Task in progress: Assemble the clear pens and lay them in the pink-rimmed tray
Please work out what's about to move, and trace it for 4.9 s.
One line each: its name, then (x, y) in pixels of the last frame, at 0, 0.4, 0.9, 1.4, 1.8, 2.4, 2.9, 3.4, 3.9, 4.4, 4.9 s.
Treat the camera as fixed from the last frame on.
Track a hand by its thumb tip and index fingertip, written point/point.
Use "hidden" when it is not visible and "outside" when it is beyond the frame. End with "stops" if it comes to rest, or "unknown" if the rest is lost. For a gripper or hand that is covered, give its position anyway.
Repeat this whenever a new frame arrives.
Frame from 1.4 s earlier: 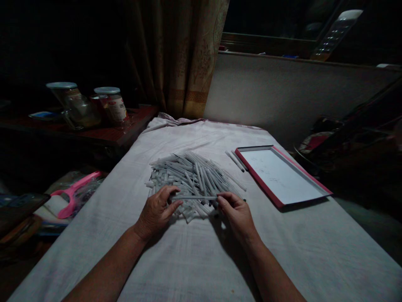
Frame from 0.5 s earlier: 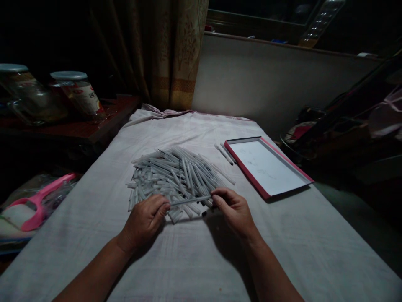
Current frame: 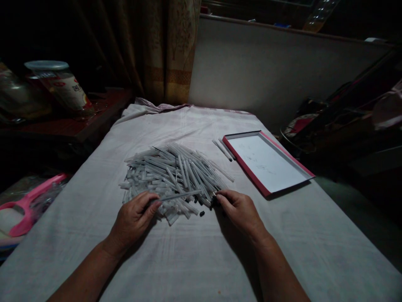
clear pen: (178, 195) (184, 201) (182, 202) (150, 193) (187, 203) (182, 209) (178, 203) (183, 206) (205, 164) hidden hidden
clear pen with black end: (222, 150) (222, 150) (222, 150) (222, 150) (222, 150) (222, 150) (222, 150) (222, 150) (222, 150) (221, 150) (185, 197)
left hand: (160, 203)/(159, 200) (161, 206)/(163, 204) (161, 207)/(163, 204) (150, 196)/(147, 190) (164, 208)/(167, 202) (165, 211)/(159, 222) (162, 203)/(163, 206) (168, 212)/(159, 225) (160, 193)/(166, 181) (158, 194)/(163, 182) (167, 206)/(170, 195)
right hand: (218, 195)/(213, 197) (210, 195)/(207, 207) (208, 196)/(207, 208) (230, 181)/(227, 183) (213, 192)/(210, 209) (203, 204)/(202, 212) (193, 207)/(191, 210) (195, 205)/(202, 204) (209, 164)/(210, 167) (227, 158)/(228, 159) (207, 193)/(201, 192)

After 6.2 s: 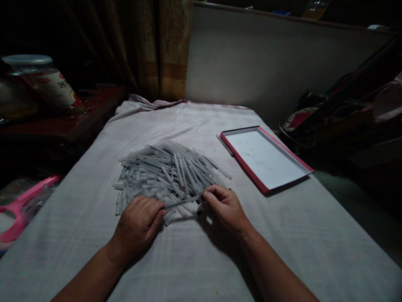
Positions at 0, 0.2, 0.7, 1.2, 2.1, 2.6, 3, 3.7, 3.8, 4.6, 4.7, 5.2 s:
clear pen with black end: (182, 201) (184, 201) (185, 203) (184, 204) (186, 205) (181, 204) (181, 205) (148, 182) (148, 181) (183, 204) stops
left hand: (164, 212)/(165, 209) (165, 211)/(165, 209) (165, 212)/(166, 210) (166, 211)/(167, 210) (166, 210)/(167, 207) (161, 207)/(163, 202) (161, 207)/(163, 203) (137, 193)/(138, 186) (134, 191)/(136, 185) (167, 212)/(171, 204) (166, 212)/(171, 204) (162, 212)/(163, 214)
right hand: (201, 193)/(202, 199) (202, 197)/(201, 195) (203, 198)/(202, 195) (203, 200)/(202, 197) (207, 203)/(202, 204) (205, 203)/(200, 202) (204, 203)/(198, 205) (228, 183)/(226, 190) (228, 181)/(226, 187) (201, 197)/(205, 214) (201, 196)/(204, 213) (204, 193)/(205, 208)

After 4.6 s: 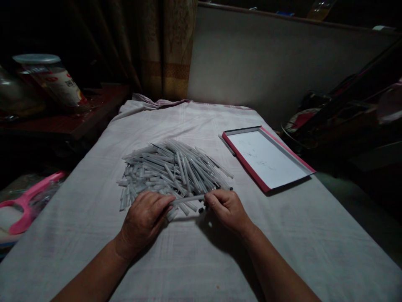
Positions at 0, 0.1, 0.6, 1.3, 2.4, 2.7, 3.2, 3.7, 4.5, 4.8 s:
clear pen with black end: (187, 199) (187, 199) (186, 200) (180, 206) (176, 191) (186, 155) hidden hidden hidden hidden
clear pen with black end: (227, 145) (227, 145) (227, 145) (227, 145) (227, 145) (227, 145) (227, 145) (216, 143) (179, 227) (181, 240)
left hand: (170, 208)/(174, 200) (169, 208)/(174, 200) (166, 208)/(166, 210) (163, 205)/(167, 200) (146, 194)/(147, 205) (153, 189)/(159, 181) (158, 193)/(165, 180) (155, 189)/(157, 173) (166, 211)/(170, 204) (165, 220)/(168, 211)
right hand: (203, 194)/(207, 211) (204, 193)/(206, 210) (207, 190)/(207, 205) (197, 211)/(197, 220) (191, 193)/(198, 199) (190, 161)/(193, 163) (220, 149)/(220, 149) (222, 153)/(224, 151) (207, 196)/(205, 204) (204, 203)/(205, 210)

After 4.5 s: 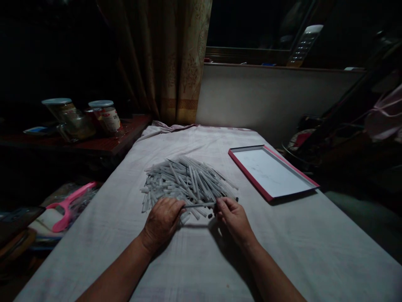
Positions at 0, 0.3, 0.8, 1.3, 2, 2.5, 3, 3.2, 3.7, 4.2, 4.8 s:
clear pen with black end: (198, 205) (201, 219) (196, 227) (200, 231) (205, 231) (203, 233) (200, 223) (201, 224) (204, 232) (206, 231) (184, 217)
left hand: (183, 210)/(185, 206) (181, 218)/(183, 213) (182, 220)/(183, 221) (181, 219)/(182, 223) (182, 220)/(182, 223) (182, 221)/(183, 224) (182, 220)/(182, 224) (182, 220)/(184, 222) (184, 222)/(186, 221) (183, 220)/(184, 220) (175, 211)/(175, 207)
right hand: (216, 198)/(215, 208) (214, 204)/(214, 212) (212, 206)/(213, 209) (216, 209)/(214, 207) (216, 209)/(215, 204) (215, 210)/(215, 210) (228, 201)/(227, 200) (224, 207)/(222, 209) (215, 211)/(211, 215) (225, 203)/(224, 212) (258, 188)/(250, 195)

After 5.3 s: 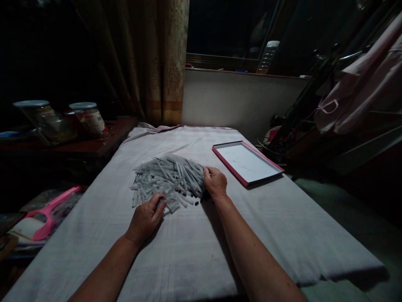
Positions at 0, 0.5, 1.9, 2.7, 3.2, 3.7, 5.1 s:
clear pen with black end: (168, 192) (181, 200) hidden hidden hidden hidden hidden
thin ink refill: (215, 167) (211, 159) (211, 159) (211, 159) (202, 159) (206, 159) (206, 159)
pile of clear pen barrels: (170, 179) (170, 179) (168, 174) (162, 171) (161, 171) (161, 165) (163, 165)
heap of small black pen caps: hidden hidden hidden (199, 177) (192, 175) (187, 174) (187, 174)
left hand: (164, 201)/(165, 200) (176, 209)/(174, 206) (188, 199)/(188, 181) (204, 209)/(205, 188) (197, 180)/(201, 177) (173, 186)/(174, 174) (171, 188)/(176, 178)
right hand: (205, 167)/(203, 171) (187, 189)/(191, 205) (190, 178)/(196, 170) (211, 159)/(213, 156) (199, 159)/(196, 158) (205, 176)/(205, 170) (217, 161)/(217, 163)

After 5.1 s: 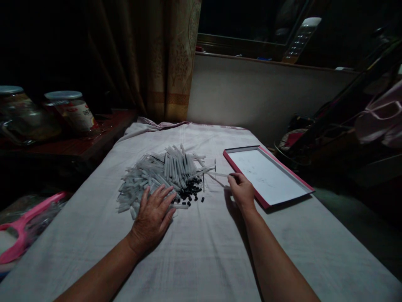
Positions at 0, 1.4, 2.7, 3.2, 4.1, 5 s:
thin ink refill: (215, 169) (220, 178) hidden hidden hidden hidden
left hand: (170, 209)/(177, 195) (171, 210)/(174, 205) (172, 210)/(176, 204) stops
right hand: (229, 174)/(228, 175) (224, 170)/(227, 159) (206, 201)/(202, 199) (202, 199)/(198, 197) (200, 199)/(195, 198) (200, 201)/(198, 203)

